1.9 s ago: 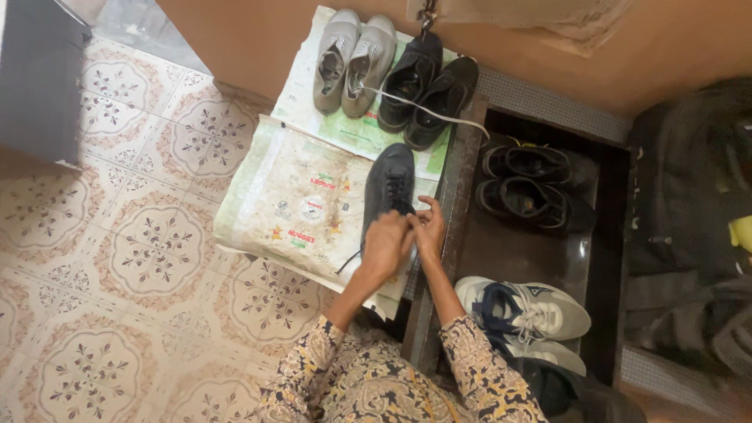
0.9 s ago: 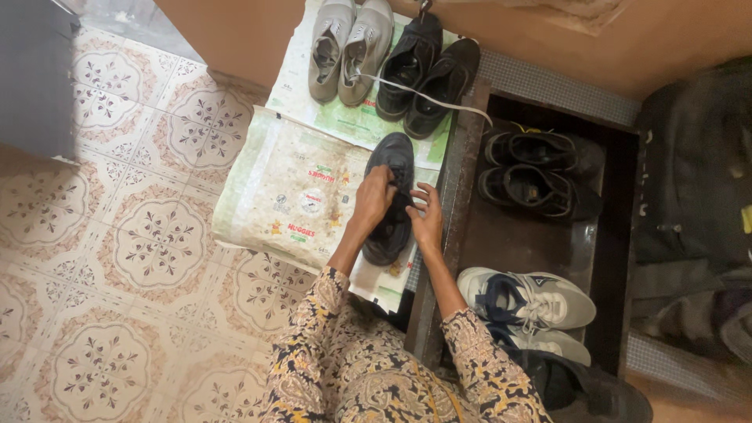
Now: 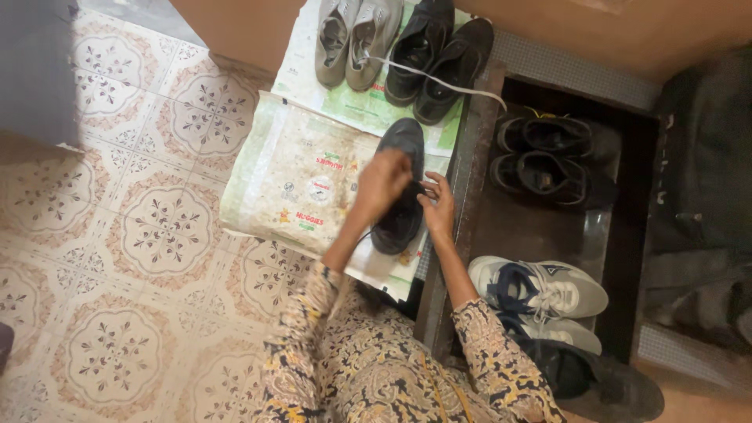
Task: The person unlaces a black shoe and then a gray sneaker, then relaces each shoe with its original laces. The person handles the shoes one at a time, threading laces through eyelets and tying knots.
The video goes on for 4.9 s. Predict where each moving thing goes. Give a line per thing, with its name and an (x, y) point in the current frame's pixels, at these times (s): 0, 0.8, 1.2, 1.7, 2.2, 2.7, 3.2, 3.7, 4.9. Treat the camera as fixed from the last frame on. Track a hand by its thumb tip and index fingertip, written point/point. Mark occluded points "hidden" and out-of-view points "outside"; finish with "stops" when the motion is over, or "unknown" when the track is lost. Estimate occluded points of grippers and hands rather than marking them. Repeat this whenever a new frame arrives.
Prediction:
black lace-up shoe: (401, 186) (394, 181) (397, 182) (397, 185) (395, 182) (414, 182) (657, 250) (623, 279) (442, 196)
dark wooden drawer: (549, 237) (549, 237) (549, 237) (549, 237) (549, 237) (549, 237) (549, 237) (572, 250) (364, 235)
black shoelace: (407, 176) (402, 179) (404, 165) (399, 165) (370, 166) (415, 165) stops
left hand: (408, 176)/(404, 166) (402, 256)/(399, 249) (398, 181)/(397, 175) (390, 132)/(391, 155) (398, 202)/(385, 174) (387, 185)/(392, 173) (628, 274)/(617, 236) (502, 226)/(483, 198) (287, 264)/(248, 248)
right hand: (418, 198)/(427, 174) (419, 197)/(430, 176) (417, 198)/(428, 176) (415, 196)/(425, 175) (412, 197)/(423, 176) (453, 230)/(465, 203) (663, 290)/(692, 258) (672, 288)/(664, 289) (480, 207)/(475, 199)

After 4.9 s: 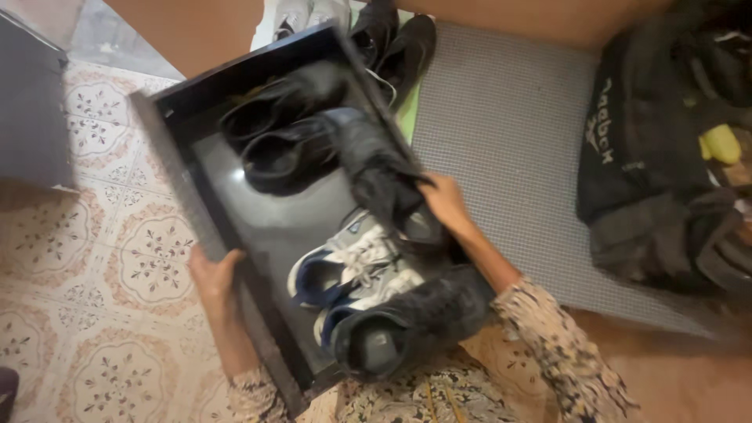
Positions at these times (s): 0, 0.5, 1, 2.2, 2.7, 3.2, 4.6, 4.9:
black lace-up shoe: (385, 179) (312, 139) (344, 133) (511, 175) (511, 181) (513, 181) (518, 186) (509, 187)
dark wooden drawer: (311, 217) (254, 184) (265, 183) (287, 168) stops
black shoelace: (353, 150) (353, 150) (353, 150) (490, 162) (484, 169) (491, 169) (514, 156) (524, 126)
left hand: (240, 249)/(203, 235) (211, 236)/(187, 231) (222, 234)/(191, 235) (526, 188)/(517, 159) (521, 180)/(520, 163) (531, 195)/(526, 183) (536, 162)/(528, 167) (524, 92)/(505, 117)
right hand: (420, 184)/(418, 179) (330, 129)/(330, 127) (378, 133)/(376, 121) (524, 195)/(530, 182) (537, 185)/(536, 172) (541, 183)/(537, 177) (537, 185)/(535, 173) (533, 184)/(532, 175)

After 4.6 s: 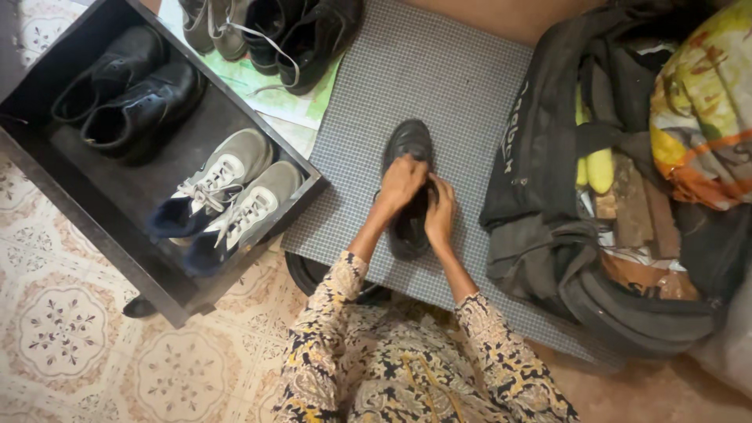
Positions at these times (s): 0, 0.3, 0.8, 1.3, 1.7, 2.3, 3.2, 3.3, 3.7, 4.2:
black lace-up shoe: (409, 188) (405, 186) (406, 185) (402, 186) (404, 179) (407, 178) (407, 179) (408, 176) stops
black shoelace: (409, 155) (394, 133) (376, 136) (371, 214) (377, 163) (405, 155) (373, 127) (373, 124) (380, 213) (395, 148)
left hand: (425, 165)/(419, 169) (369, 102)/(359, 124) (417, 183)/(415, 170) (365, 232)/(361, 240) (416, 162)/(413, 156) (404, 90)/(389, 114) (420, 174)/(417, 169) (428, 192)/(427, 183) (399, 264)/(375, 263) (409, 150)/(406, 147)
right hand: (432, 188)/(433, 174) (429, 186)/(431, 175) (431, 187)/(433, 176) (430, 184)/(432, 176) (429, 182)/(433, 170) (432, 179)/(432, 167) (436, 168)/(437, 156) (437, 166)/(439, 156) (435, 164)/(437, 152) (426, 167)/(428, 152)

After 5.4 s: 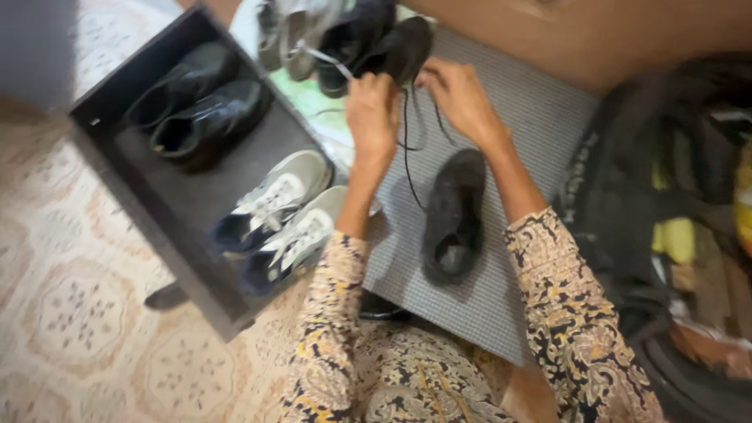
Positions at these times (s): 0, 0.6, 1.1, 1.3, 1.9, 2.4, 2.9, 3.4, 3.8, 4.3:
black lace-up shoe: (455, 216) (455, 216) (455, 216) (455, 216) (455, 216) (465, 199) (458, 204) (464, 130) (423, 91) (441, 97)
gray sneaker with navy collar: (273, 202) (273, 202) (273, 202) (273, 202) (273, 202) (273, 202) (287, 175) (238, 142) (345, 254) (461, 222)
black shoelace: (410, 135) (386, 149) (379, 142) (373, 141) (502, 160) hidden hidden hidden hidden hidden
left hand: (400, 95)/(393, 91) (270, 206)/(263, 194) (286, 223)/(281, 216) (297, 225)/(291, 216) (478, 181)/(491, 182) (449, 246)/(448, 241) (252, 209)/(243, 189) (196, 187)/(193, 177) (283, 292)/(281, 274) (426, 253)/(420, 243)
right hand: (424, 71)/(420, 71) (382, 137)/(386, 136) (376, 158)/(370, 141) (381, 158)/(381, 152) (536, 161)/(534, 148) (470, 232)/(468, 231) (480, 211)/(501, 187) (488, 135)/(498, 134) (440, 88)/(453, 97) (510, 141)/(511, 130)

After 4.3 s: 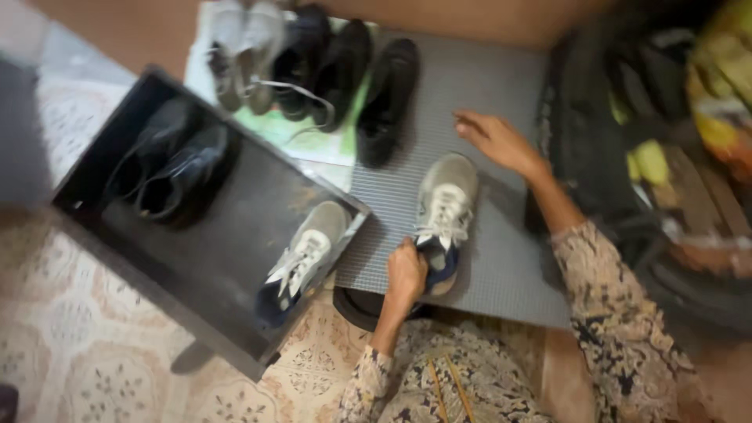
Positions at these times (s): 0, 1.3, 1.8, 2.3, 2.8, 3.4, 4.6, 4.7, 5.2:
left hand: (421, 259)/(413, 250) (445, 210)/(438, 182) (447, 234)/(448, 233) (405, 212)/(396, 194) (448, 246)/(452, 227) (464, 248)/(472, 228) (466, 243)/(465, 234) (466, 246)/(464, 237) (465, 258)/(463, 248)
right hand: (465, 131)/(463, 119) (460, 240)/(462, 235) (463, 245)/(464, 234) (543, 188)/(534, 196) (465, 250)/(474, 226) (478, 242)/(482, 228) (476, 234)/(489, 224) stops

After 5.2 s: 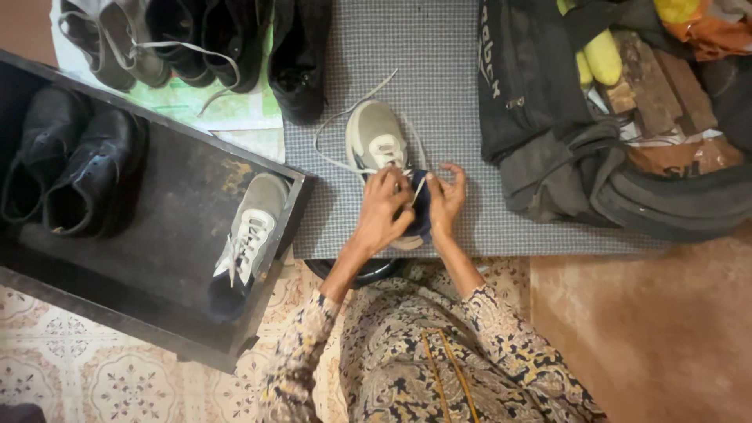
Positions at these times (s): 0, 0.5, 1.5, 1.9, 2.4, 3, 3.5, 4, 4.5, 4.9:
gray sneaker with navy collar: (385, 169) (379, 157) (391, 148) (393, 146) (391, 152) (410, 159) (405, 152) (403, 148) stops
white shoelace: (394, 168) (392, 171) (396, 132) (396, 143) (394, 143) (402, 174) (403, 143) (406, 139) (410, 159) (439, 167)
left hand: (409, 211)/(406, 201) (412, 227)/(400, 235) (402, 148)/(399, 149) (391, 165)/(383, 152) (380, 173)/(375, 163) (380, 172)/(377, 164) (374, 171)/(361, 154) (390, 171)/(379, 152) (385, 165)/(374, 141) (391, 168)/(386, 130)
right hand: (427, 175)/(440, 165) (423, 165)/(437, 153) (417, 160)/(421, 135) (412, 164)/(405, 147) (466, 163)/(460, 164) (409, 187)/(417, 191) (397, 177)/(388, 173) (398, 160)/(397, 162) (419, 164)/(425, 176) (493, 208)/(494, 205)

